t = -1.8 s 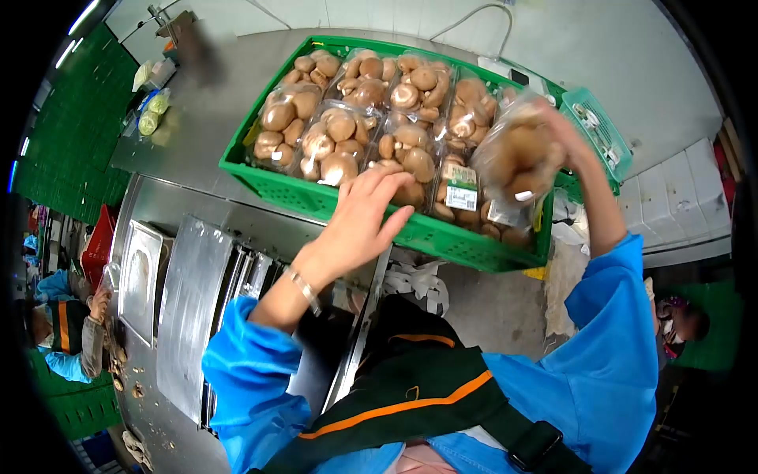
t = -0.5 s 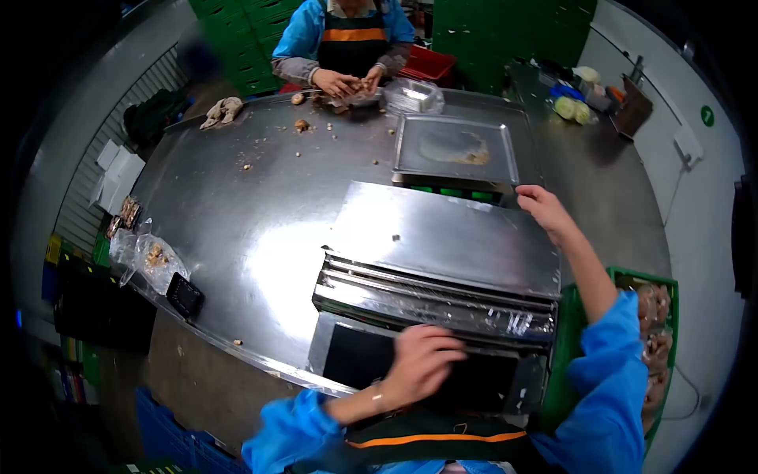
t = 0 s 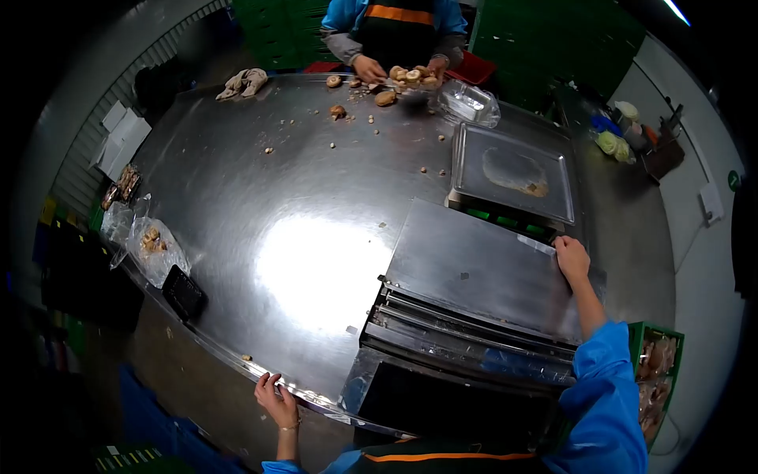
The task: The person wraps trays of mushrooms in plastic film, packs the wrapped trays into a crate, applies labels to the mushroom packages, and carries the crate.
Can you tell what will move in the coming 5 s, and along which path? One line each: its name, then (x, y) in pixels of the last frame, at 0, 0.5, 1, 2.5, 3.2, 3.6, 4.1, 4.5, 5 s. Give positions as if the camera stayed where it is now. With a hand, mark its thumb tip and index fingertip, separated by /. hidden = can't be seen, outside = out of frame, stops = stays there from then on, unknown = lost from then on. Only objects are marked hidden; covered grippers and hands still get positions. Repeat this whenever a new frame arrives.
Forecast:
clear tray of mushrooms: (411, 81) (411, 81) (411, 81) (411, 81) (411, 81) (490, 149) (537, 252) (539, 290) (544, 298)
left hand: (282, 389)/(278, 378) (290, 379)/(290, 373) (290, 382)/(293, 377) (290, 382)/(292, 378) (288, 383)/(286, 380) (287, 381)/(284, 378) (332, 345)/(325, 327) (534, 329)/(552, 265) (528, 330)/(547, 272)
right hand: (560, 239)/(559, 244) (561, 240)/(559, 245) (562, 240)/(561, 245) (609, 226)/(615, 222) (538, 162)/(538, 165) (527, 165)/(526, 163) (576, 285)/(577, 280) (583, 304)/(589, 291) (577, 314)/(590, 289)

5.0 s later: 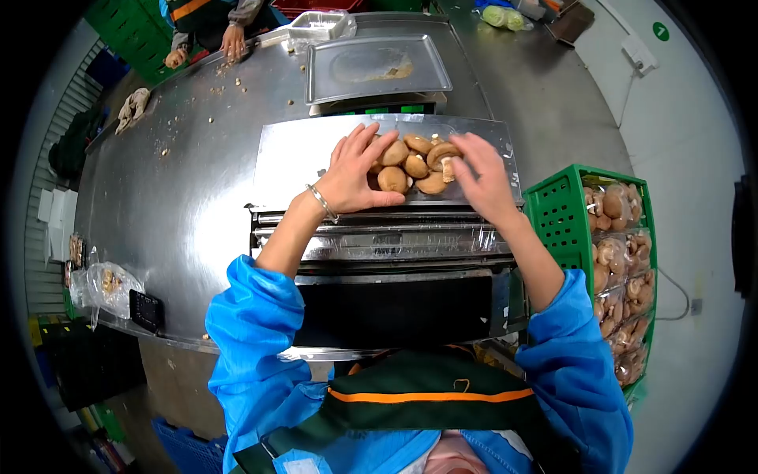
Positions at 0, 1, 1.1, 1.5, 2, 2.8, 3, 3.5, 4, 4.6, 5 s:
clear tray of mushrooms: (412, 165) (399, 164) (399, 164) (399, 164) (424, 231) (406, 367) (390, 369) (607, 421) (622, 405) (610, 404) (611, 410)
sheet of clear plastic film: hidden (391, 273) (390, 285) (410, 161) (412, 232) (406, 367) hidden hidden hidden hidden hidden
left hand: (399, 201)/(394, 134) (289, 275)/(276, 296) (267, 297)/(254, 320) (368, 124)/(372, 125) (339, 204)/(376, 214) (329, 357)/(339, 365) (394, 357)/(398, 362) (591, 385)/(599, 378) (622, 348)/(617, 328) (614, 323)/(612, 315) (599, 403)/(622, 374)
right hand: (456, 168)/(463, 136) (517, 270)/(527, 282) (556, 277)/(562, 296) (432, 118)/(438, 129) (491, 169)/(465, 193) (478, 353)/(469, 362) (450, 353)/(443, 354) (642, 426)/(637, 400) (627, 400)/(638, 386) (593, 417)/(613, 395) (620, 395)/(632, 374)

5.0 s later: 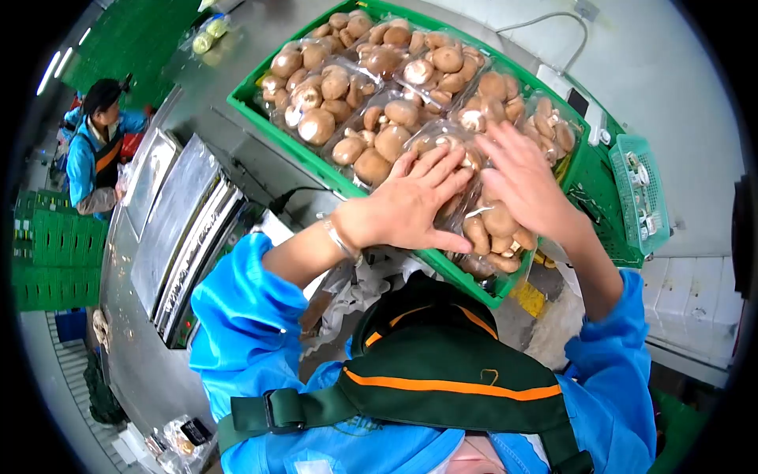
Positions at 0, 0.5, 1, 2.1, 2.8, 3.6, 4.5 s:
clear tray of mushrooms: (497, 225) (486, 234) (483, 233) (485, 223) (495, 213) stops
left hand: (464, 233)/(468, 163) (407, 153)/(400, 132) (346, 110)/(336, 106) (455, 217)/(479, 176) (346, 282)/(348, 279) (243, 402)/(247, 403) (349, 363)/(346, 346)
right hand: (493, 191)/(494, 146) (475, 217)/(476, 165) (459, 243)/(450, 191) (477, 224)/(488, 192) (430, 411)/(375, 374) (319, 405)/(317, 401) (551, 192)/(546, 186)

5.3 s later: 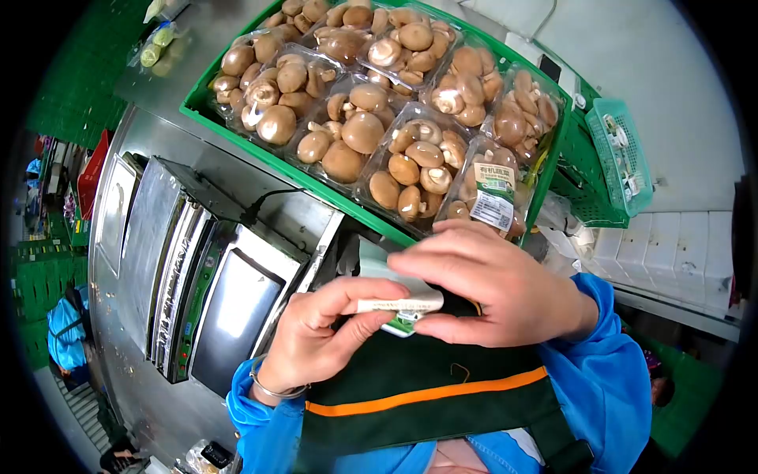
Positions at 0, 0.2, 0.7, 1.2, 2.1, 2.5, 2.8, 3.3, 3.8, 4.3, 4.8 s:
strip of product labels: (398, 296) (384, 305) (308, 266) (317, 322) (244, 293) (206, 277) (199, 283) (183, 260) (200, 263) (211, 214) (191, 200)
green and white label: hidden hidden hidden hidden (243, 271) (274, 92) stops
green and white label: hidden hidden hidden hidden hidden hidden hidden (223, 71) (237, 77) (223, 82) (223, 82)
left hand: (386, 318)/(395, 288) (382, 307)/(388, 288) (314, 301)/(283, 221) (330, 316)/(330, 305) (257, 290)/(267, 284) (216, 291)/(201, 247) (191, 270)/(196, 256) (184, 279)/(169, 228) (192, 257)/(199, 235) (200, 202)/(209, 196) (202, 220)/(189, 170)
right hand: (431, 322)/(408, 265) (411, 314)/(387, 278) (439, 165)/(444, 129) (339, 302)/(323, 277) (225, 229)/(229, 219) (269, 101)/(269, 71) (170, 231)/(169, 208) (225, 61)/(235, 38) (229, 49)/(263, 34) (187, 124)/(196, 117) (301, 4)/outside

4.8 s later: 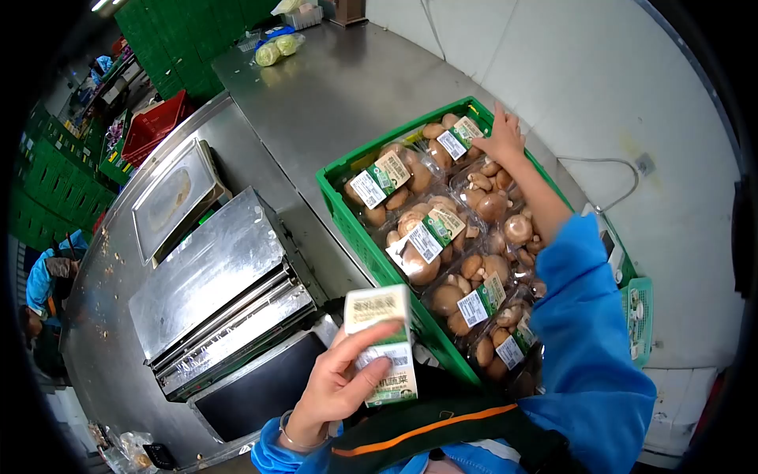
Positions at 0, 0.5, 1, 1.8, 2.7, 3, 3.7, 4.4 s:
strip of product labels: (381, 344) (464, 364) (442, 385) (453, 396) (495, 396) (520, 422) (507, 450) (514, 415)
green and white label: hidden hidden hidden hidden hidden hidden (605, 256) (572, 278)
left hand: (391, 367)/(386, 313) (459, 375)/(470, 339) (445, 374)/(446, 367) (449, 409)/(465, 374) (483, 414)/(507, 381) (513, 418)/(514, 408) (489, 436)/(518, 425) (518, 409)/(506, 404)
right hand: (471, 137)/(486, 114) (486, 380)/(476, 353) (527, 244)/(514, 227) (504, 230)/(509, 196) (551, 244)/(560, 214) (528, 429)/(531, 405) (614, 263)/(613, 252) (550, 404)/(555, 377)

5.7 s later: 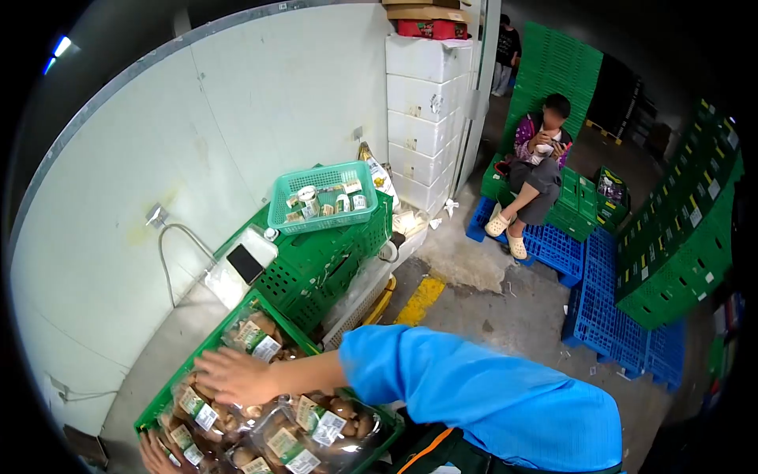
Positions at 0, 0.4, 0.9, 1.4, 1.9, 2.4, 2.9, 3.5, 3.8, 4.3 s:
green plastic crate: (267, 403) hidden hidden hidden (569, 344) (593, 379) (632, 414) (703, 351) (709, 304) (712, 292)

